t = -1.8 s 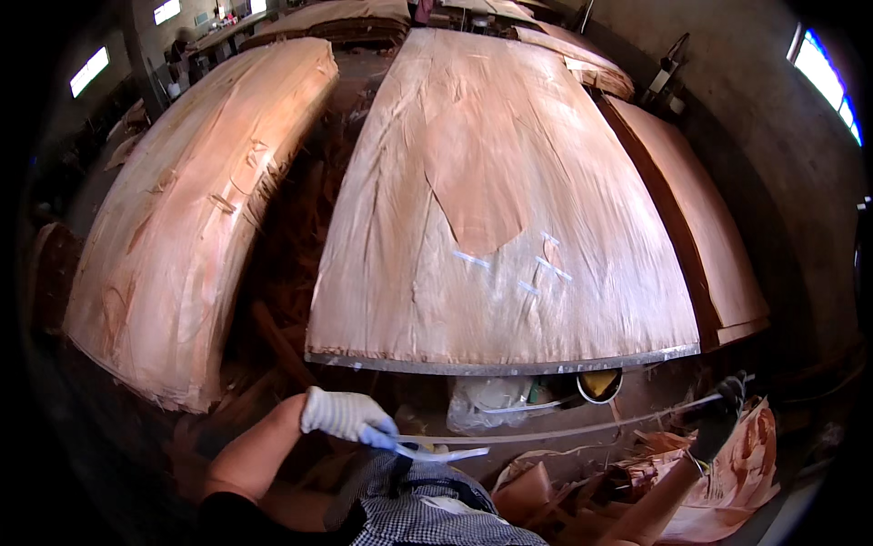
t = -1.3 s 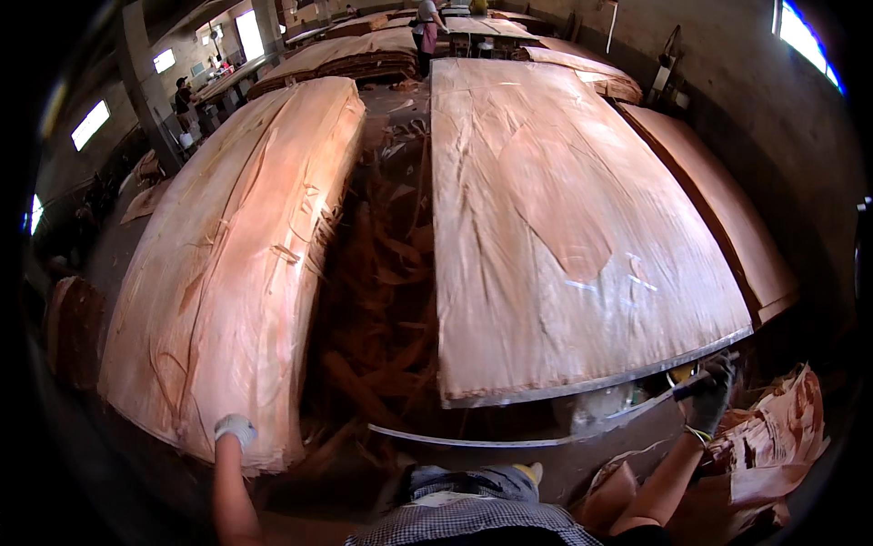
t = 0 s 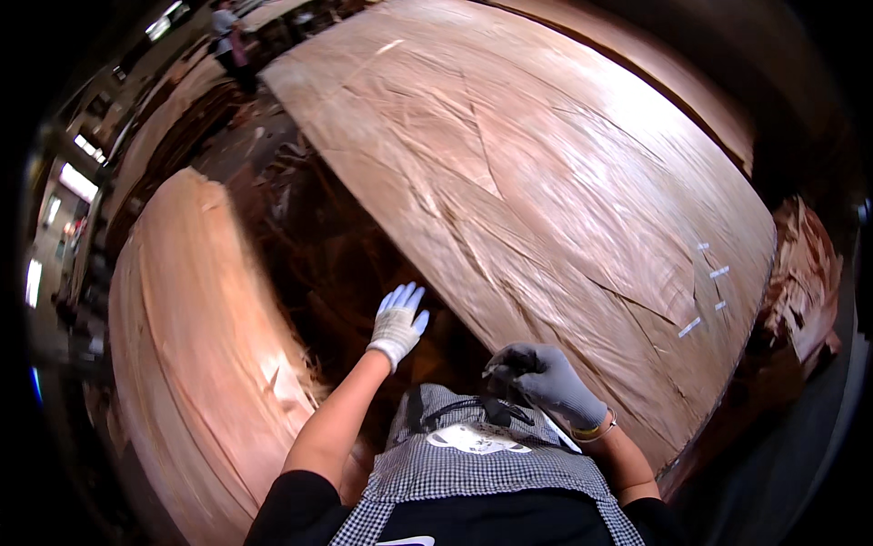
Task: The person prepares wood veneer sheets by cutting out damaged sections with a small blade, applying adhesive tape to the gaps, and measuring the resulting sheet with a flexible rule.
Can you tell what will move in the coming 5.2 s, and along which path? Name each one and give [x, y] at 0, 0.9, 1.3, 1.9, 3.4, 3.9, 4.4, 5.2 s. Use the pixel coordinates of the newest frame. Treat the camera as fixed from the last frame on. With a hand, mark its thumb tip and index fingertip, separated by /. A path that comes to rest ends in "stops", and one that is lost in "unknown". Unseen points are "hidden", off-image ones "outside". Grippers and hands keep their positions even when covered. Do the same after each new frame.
long white adhesive tape strip: [562, 434] [563, 320] [570, 349] [567, 383] [647, 345] [521, 311] [504, 223] [489, 178]
small dark blade: hidden hidden hidden hidden hidden hidden [429, 169] [452, 123]
left hand: [426, 317]/[420, 291] [493, 237]/[507, 220] [524, 243]/[541, 229] [616, 344]/[634, 335] [598, 243]/[604, 220] [400, 192]/[398, 170] [408, 172]/[412, 155] [414, 157]/[427, 145]
right hand: [506, 375]/[492, 364] [510, 231]/[509, 244] [591, 293]/[588, 300] [628, 359]/[624, 365] [640, 282]/[634, 272] [467, 274]/[463, 273] [428, 159]/[428, 167] [450, 154]/[451, 157]

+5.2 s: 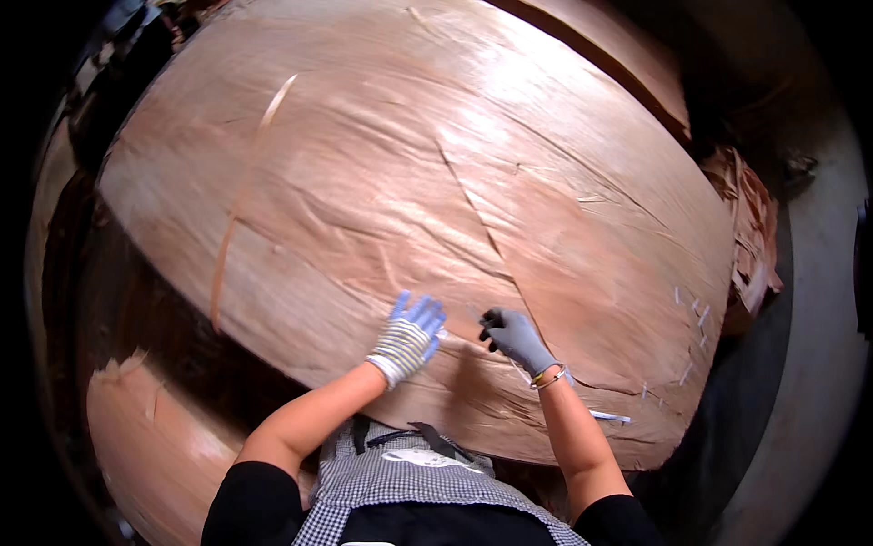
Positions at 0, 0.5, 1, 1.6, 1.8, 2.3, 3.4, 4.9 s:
long white adhesive tape strip: [567, 378] [443, 146] [522, 271] [513, 271] [534, 265] [553, 285] [634, 340] [697, 385]
small dark blade: [466, 267] [467, 211] [470, 194] [564, 270] [579, 260] [580, 238] hidden hidden
left hand: [433, 337]/[440, 309] [410, 179]/[412, 150] [439, 168]/[451, 150] [457, 196]/[470, 182] [523, 195]/[534, 180] [562, 227]/[574, 214] [518, 285]/[540, 258] [490, 315]/[510, 293]
right hand: [487, 328]/[481, 320] [452, 155]/[451, 167] [454, 196]/[461, 206] [558, 222]/[556, 224] [579, 212]/[575, 218] [570, 231]/[573, 241] [669, 350]/[667, 342] [691, 395]/[688, 390]

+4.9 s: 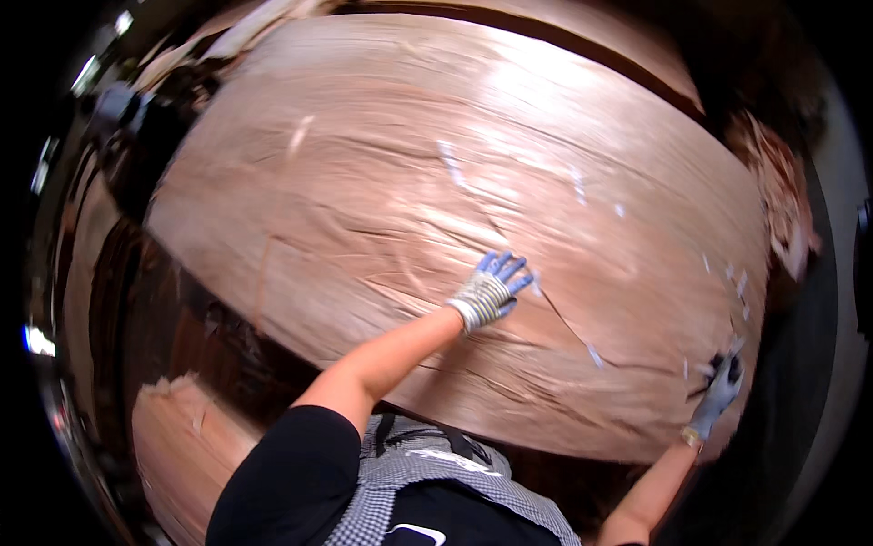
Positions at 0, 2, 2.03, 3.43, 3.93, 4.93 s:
long white adhesive tape strip: [737, 348] [299, 297] [285, 294] [176, 184] [172, 211] [240, 91]
small dark blade: hidden hidden hidden [176, 204] [196, 165] [243, 95]
left hand: [509, 301]/[526, 277] [277, 260]/[287, 241] [267, 257]/[277, 237] [178, 208]/[178, 194] [174, 201]/[180, 191] [245, 91]/[247, 82]
right hand: [732, 360]/[728, 356] [310, 252]/[315, 249] [296, 247]/[301, 243] [175, 187]/[177, 191] [178, 196]/[181, 199] [240, 77]/[245, 81]

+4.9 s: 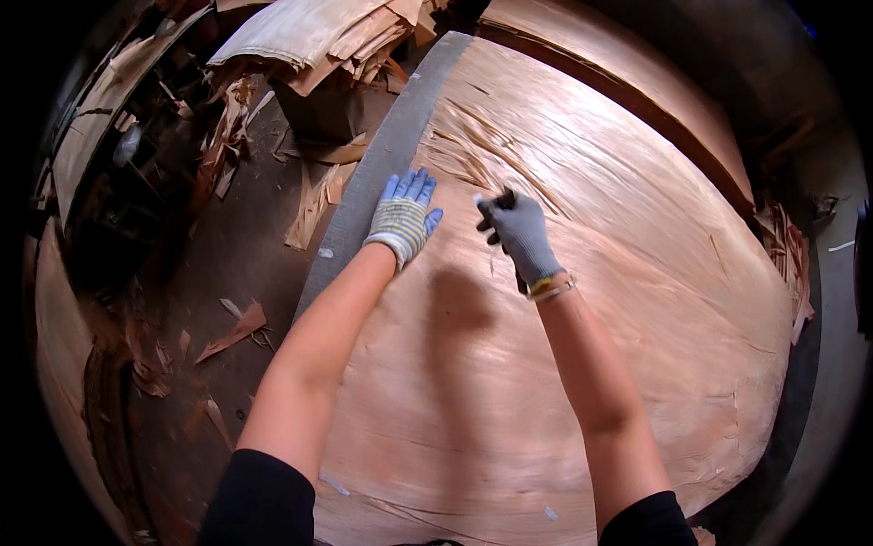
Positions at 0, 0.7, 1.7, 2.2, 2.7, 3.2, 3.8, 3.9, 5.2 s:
long white adhesive tape strip: [488, 246] hidden [574, 245] [646, 421] [698, 382] [689, 295] [702, 419] [701, 436] [733, 332]
small dark blade: [520, 273] hidden hidden [641, 471] [696, 423] [687, 337] hidden hidden [736, 338]
left hand: [437, 210]/[430, 178] [449, 206]/[459, 182] [562, 253]/[575, 226] [569, 384]/[588, 351] [613, 361]/[621, 332] [681, 297]/[683, 275] [678, 376]/[686, 352] [667, 428]/[678, 406] [730, 347]/[735, 330]
right hand: [477, 197]/[487, 211] [501, 197]/[500, 202] [580, 250]/[582, 254] [651, 424]/[644, 426] [702, 384]/[696, 389] [691, 299]/[690, 303] [717, 389]/[717, 385] [702, 442]/[701, 438] [733, 334]/[731, 339]

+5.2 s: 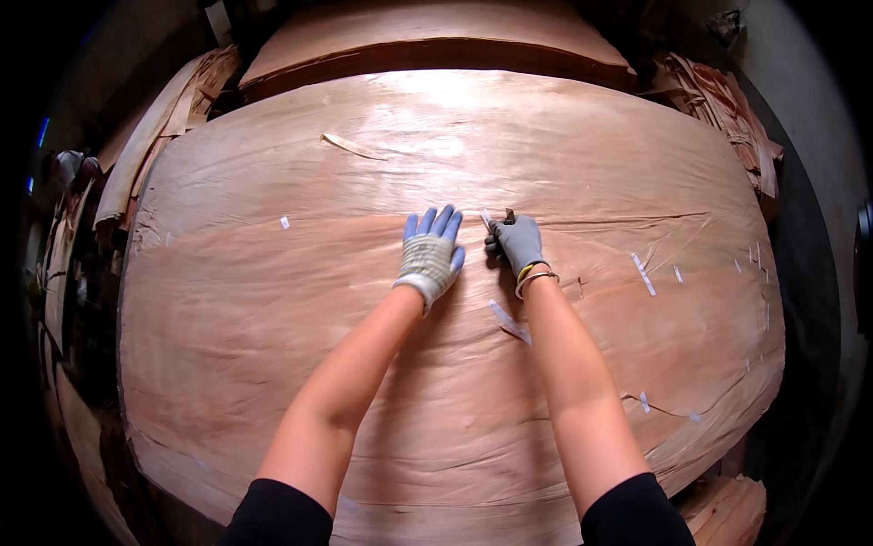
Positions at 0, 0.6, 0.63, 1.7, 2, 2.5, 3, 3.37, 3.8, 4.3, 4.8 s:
left hand: [462, 246]/[460, 215] [435, 466]/[454, 441] [437, 485]/[458, 463] [420, 492]/[424, 459] [647, 482]/[654, 472] [753, 462]/[762, 457] [764, 447]/[762, 443] [766, 425]/[761, 423] [778, 476]/[775, 475] [762, 490]/[759, 487] unknown
right hand: [489, 221]/[491, 231] [616, 431]/[614, 435] [617, 464]/[614, 467] outside outside outside [719, 533]/[715, 534] [739, 528]/[736, 529] [741, 516]/[738, 521] [744, 516]/[740, 520] [773, 496]/[772, 497]

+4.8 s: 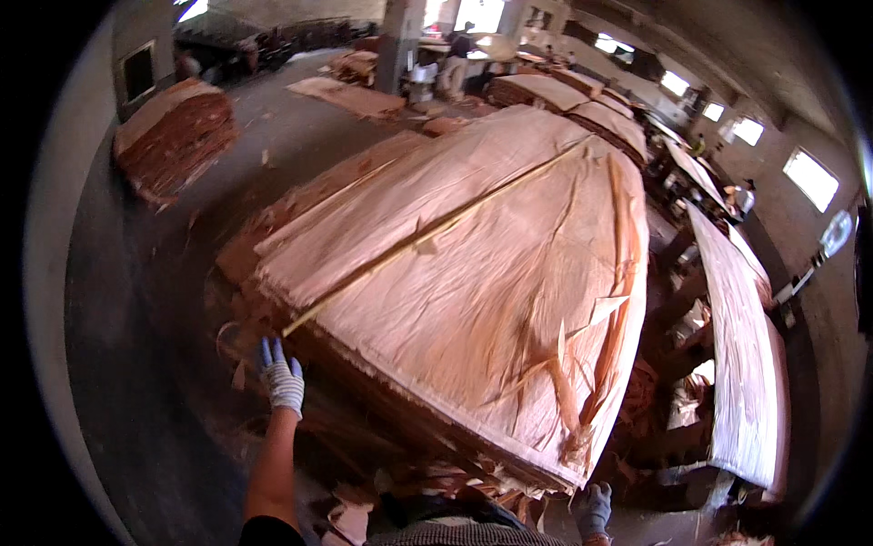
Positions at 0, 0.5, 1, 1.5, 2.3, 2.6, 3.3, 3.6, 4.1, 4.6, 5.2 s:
large patched wood veneer sheet: [737, 314] [737, 314] [737, 314] [737, 314] [744, 377] [750, 379] [770, 387] [775, 394] [779, 389] [774, 377] [774, 378]
long thin bamboo rod: [443, 222] [490, 235] [602, 375] [634, 397] [682, 425] [687, 433] [723, 428] [735, 428] [731, 473] [732, 470] [726, 476]
left hand: [290, 359]/[274, 339] [362, 368]/[355, 371] outside [695, 503]/[690, 507] [686, 442]/[674, 441] [710, 451]/[703, 444] [782, 423]/[783, 420] [803, 413]/[808, 409] [767, 431]/[769, 427] [734, 449]/[733, 448] [729, 453]/[727, 454]
right hand: [588, 494]/[589, 491] [549, 542]/[549, 539] [600, 533]/[600, 529] outside outside/[700, 544] [713, 541]/[711, 538] [730, 526]/[731, 525] [737, 530]/[736, 530] [747, 509]/[745, 511] [757, 485]/[755, 489] [754, 485]/[754, 488]

